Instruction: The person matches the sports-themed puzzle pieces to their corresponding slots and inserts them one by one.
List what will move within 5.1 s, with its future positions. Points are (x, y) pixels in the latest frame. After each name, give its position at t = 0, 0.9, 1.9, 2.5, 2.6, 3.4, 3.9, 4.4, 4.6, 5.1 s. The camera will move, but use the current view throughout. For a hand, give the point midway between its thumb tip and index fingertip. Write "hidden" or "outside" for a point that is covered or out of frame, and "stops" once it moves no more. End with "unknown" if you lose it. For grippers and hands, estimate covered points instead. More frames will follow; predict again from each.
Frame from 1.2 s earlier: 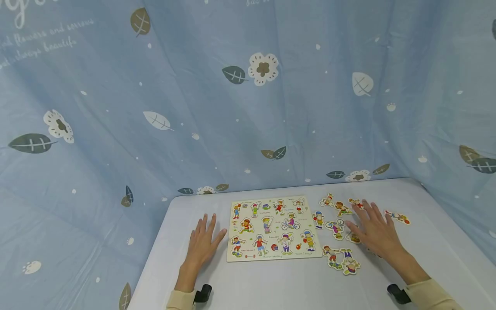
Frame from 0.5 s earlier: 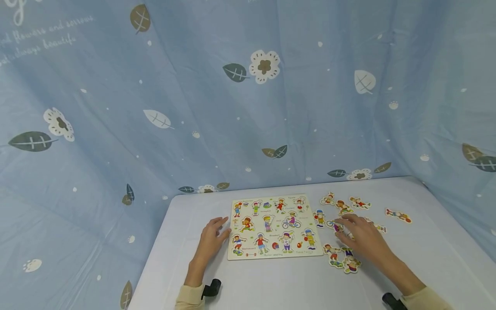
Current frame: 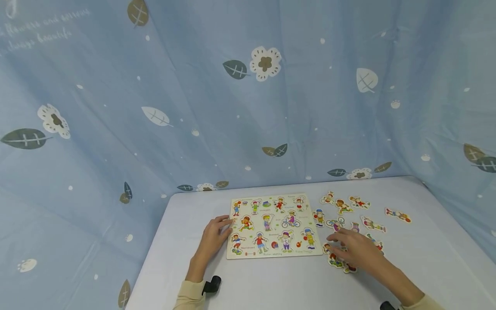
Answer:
skateboarder puzzle piece: (332, 256) (332, 254) (331, 255) (328, 252) (327, 251) (310, 243) (294, 242) (276, 242) (271, 242) (259, 244)
right hand: (328, 248) (328, 254) (329, 254) (326, 248) (325, 247) (307, 241) (291, 239) (273, 240) (268, 240) (256, 240)

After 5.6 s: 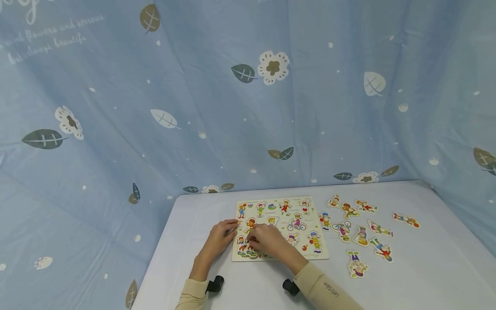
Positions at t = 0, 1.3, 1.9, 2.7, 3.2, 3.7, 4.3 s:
right hand: (246, 244) (239, 245) (239, 245) (241, 247) (259, 246) (285, 237) (313, 226)

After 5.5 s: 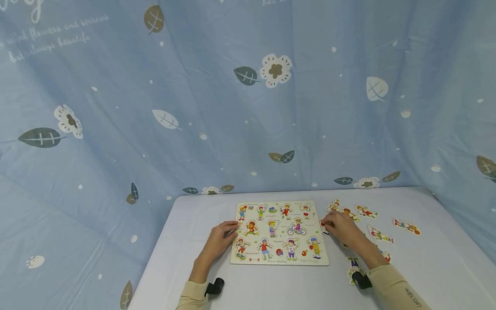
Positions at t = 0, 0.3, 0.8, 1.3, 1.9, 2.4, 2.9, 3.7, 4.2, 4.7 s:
blue-capped bowler puzzle piece: (325, 226) (325, 226) (325, 227) (325, 229) (317, 239) (316, 245) stops
right hand: (323, 227) (323, 227) (323, 227) (323, 229) (317, 238) (314, 246) (312, 250) stops

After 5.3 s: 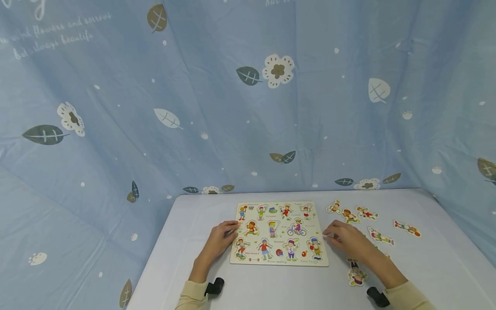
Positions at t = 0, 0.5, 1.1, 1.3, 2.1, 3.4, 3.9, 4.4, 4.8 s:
runner puzzle piece: (350, 216) (350, 216) (350, 217) (350, 217) (351, 218) (349, 218) (343, 219) (331, 220) (320, 221)
right hand: (326, 240) (339, 230) (345, 223) (346, 222) (349, 221) (347, 221) (340, 222) (329, 222) (319, 224)

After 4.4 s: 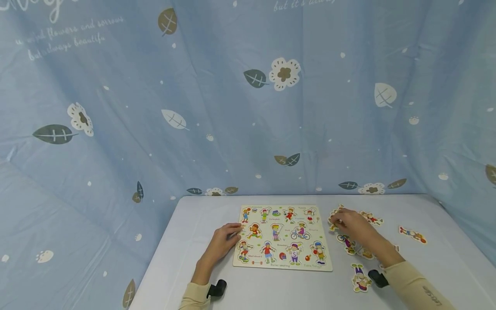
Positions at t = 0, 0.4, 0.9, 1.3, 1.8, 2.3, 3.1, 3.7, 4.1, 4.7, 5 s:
runner puzzle piece: (336, 224) (324, 225) (311, 226) (300, 227) (282, 229) (265, 230) (254, 232) stops
right hand: (333, 226) (324, 227) (311, 229) (298, 231) (279, 232) (261, 233) (250, 234) (250, 234) (249, 235) stops

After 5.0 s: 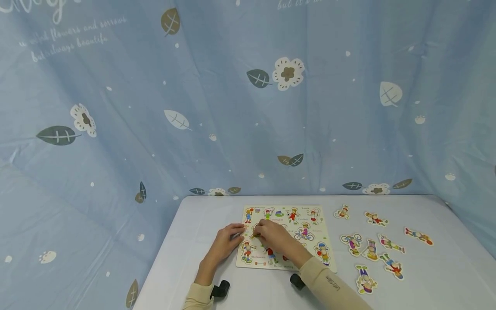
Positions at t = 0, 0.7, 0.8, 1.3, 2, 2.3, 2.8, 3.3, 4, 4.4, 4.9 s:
right hand: (254, 239) (269, 236) (274, 234) (299, 229) (330, 220) (337, 217) (343, 218) (344, 217) (342, 217) (339, 217) (334, 218)

